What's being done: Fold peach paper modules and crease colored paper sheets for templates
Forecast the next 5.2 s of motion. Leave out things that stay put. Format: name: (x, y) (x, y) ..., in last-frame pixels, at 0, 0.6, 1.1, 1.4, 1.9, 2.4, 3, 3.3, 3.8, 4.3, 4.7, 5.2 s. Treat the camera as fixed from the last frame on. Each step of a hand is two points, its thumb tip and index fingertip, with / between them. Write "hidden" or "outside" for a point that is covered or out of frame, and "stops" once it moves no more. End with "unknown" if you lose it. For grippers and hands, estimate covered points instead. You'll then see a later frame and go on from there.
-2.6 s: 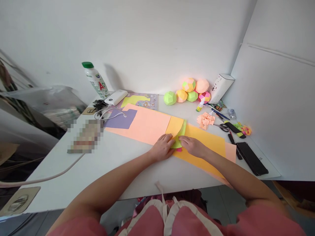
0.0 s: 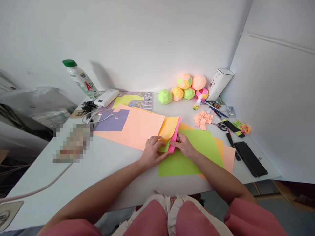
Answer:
bright pink paper sheet: (175, 136) (174, 136) (171, 138) (171, 138) (169, 138) (171, 136) (171, 135) (170, 136) stops
left hand: (168, 151)/(164, 146) (165, 148)/(163, 145) (165, 148)/(166, 143) (164, 146)/(165, 142) (162, 142)/(162, 139) (164, 149)/(163, 139) (161, 142)/(162, 139) (160, 142)/(162, 139) (164, 149)/(163, 139) stops

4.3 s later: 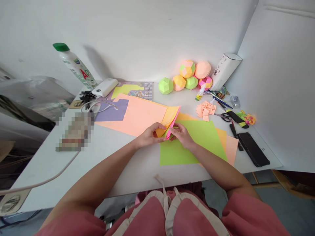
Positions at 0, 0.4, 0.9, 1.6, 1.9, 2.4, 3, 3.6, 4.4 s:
bright pink paper sheet: (171, 125) (171, 125) (170, 127) (173, 130) (175, 126) (176, 127) (175, 127) (248, 123) (222, 148)
left hand: (166, 139)/(166, 130) (166, 139)/(165, 130) (165, 139)/(164, 130) (168, 140)/(166, 131) (168, 140)/(166, 130) (169, 138)/(170, 136) (161, 131)/(165, 133) (160, 131)/(165, 131) (172, 149)/(175, 138)
right hand: (168, 128)/(170, 126) (168, 130)/(169, 126) (168, 134)/(168, 125) (173, 132)/(171, 126) (174, 131)/(172, 135) (175, 131)/(173, 136) (181, 128)/(179, 133) (297, 156)/(295, 149) (197, 125)/(190, 133)

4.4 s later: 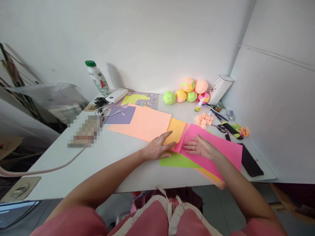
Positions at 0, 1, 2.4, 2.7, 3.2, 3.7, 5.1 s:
stack of colored paper with purple scrap: (145, 125) (153, 127) (161, 121) (156, 116) (159, 125) (163, 121) (163, 121)
left hand: (171, 153)/(174, 142) (149, 129)/(141, 122) (140, 121)/(136, 116) (132, 117)/(128, 109) (138, 124)/(140, 117) (138, 120)/(137, 113) (137, 119)/(137, 111)
right hand: (194, 132)/(188, 139) (182, 129)/(180, 131) (186, 126)/(191, 118) (193, 124)/(194, 117) (191, 123)/(193, 120) (195, 122)/(194, 120) (203, 119)/(197, 123)

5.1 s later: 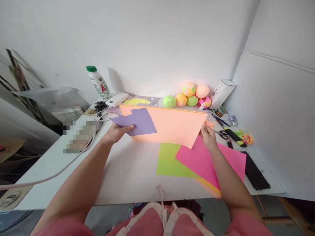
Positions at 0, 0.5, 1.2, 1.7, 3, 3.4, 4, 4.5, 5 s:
stack of colored paper with purple scrap: (161, 127) (161, 126) (159, 127) (159, 135) (151, 121) (140, 116) (135, 112) (136, 106) (135, 105)
white power bank with cable: (117, 99) (117, 99) (117, 99) (117, 99) (118, 97) (119, 95) (116, 90) (121, 93) (125, 97)
left hand: (134, 125)/(135, 116) (135, 126)/(136, 116) (135, 125)/(136, 117) (144, 133)/(137, 121) (127, 101)/(118, 95) (127, 99)/(115, 97) (121, 97)/(108, 90) (127, 99)/(115, 92) (128, 103)/(119, 95)
right hand: (203, 126)/(197, 129) (196, 130)/(198, 135) (190, 133)/(195, 126) (183, 140)/(183, 137) (170, 124)/(171, 121) (157, 119)/(159, 117) (152, 114)/(153, 113) (151, 103)/(152, 104) (142, 119)/(144, 113)

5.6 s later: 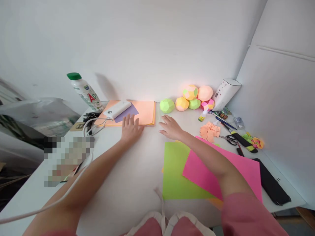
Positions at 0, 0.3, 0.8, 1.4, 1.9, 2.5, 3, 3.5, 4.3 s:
lime green paper sheet: (178, 175) (178, 175) (174, 145) (176, 148) (172, 145) (167, 144) (162, 145) (140, 175) (125, 143)
bright pink paper sheet: (222, 171) (220, 172) (185, 179) (191, 185) (186, 181) (180, 177) (182, 179) (173, 170) (172, 142)
orange and peach paper sheets: (215, 203) (215, 203) (178, 140) (178, 142) (175, 140) (170, 139) (166, 140) (168, 155) (115, 148)
left hand: (142, 125)/(138, 119) (165, 177)/(169, 159) (160, 165)/(156, 147) (162, 177)/(161, 154) (158, 166)/(151, 148) (157, 163)/(151, 147) (156, 161)/(145, 140) unknown
right hand: (159, 131)/(159, 125) (216, 159)/(219, 149) (189, 182)/(185, 164) (222, 171)/(220, 163) (220, 166)/(219, 163) (198, 158)/(202, 149) (206, 157)/(208, 156) (217, 158)/(213, 148) (199, 154)/(200, 156)

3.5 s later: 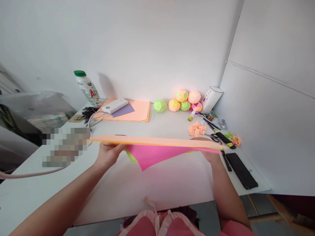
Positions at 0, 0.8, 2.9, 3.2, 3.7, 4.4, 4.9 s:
lime green paper sheet: (132, 157) (121, 129) (136, 117) stops
bright pink paper sheet: (160, 153) (161, 132) (171, 148) (171, 148) (174, 158) (174, 162) (170, 161)
orange and peach paper sheets: (157, 140) (114, 128) (110, 114) stops
right hand: (196, 144)/(195, 138) (184, 144)/(185, 147) (194, 144)/(194, 136) (193, 144)/(193, 136) (194, 150)/(192, 144) (176, 189)/(172, 188) (170, 158)/(168, 152)

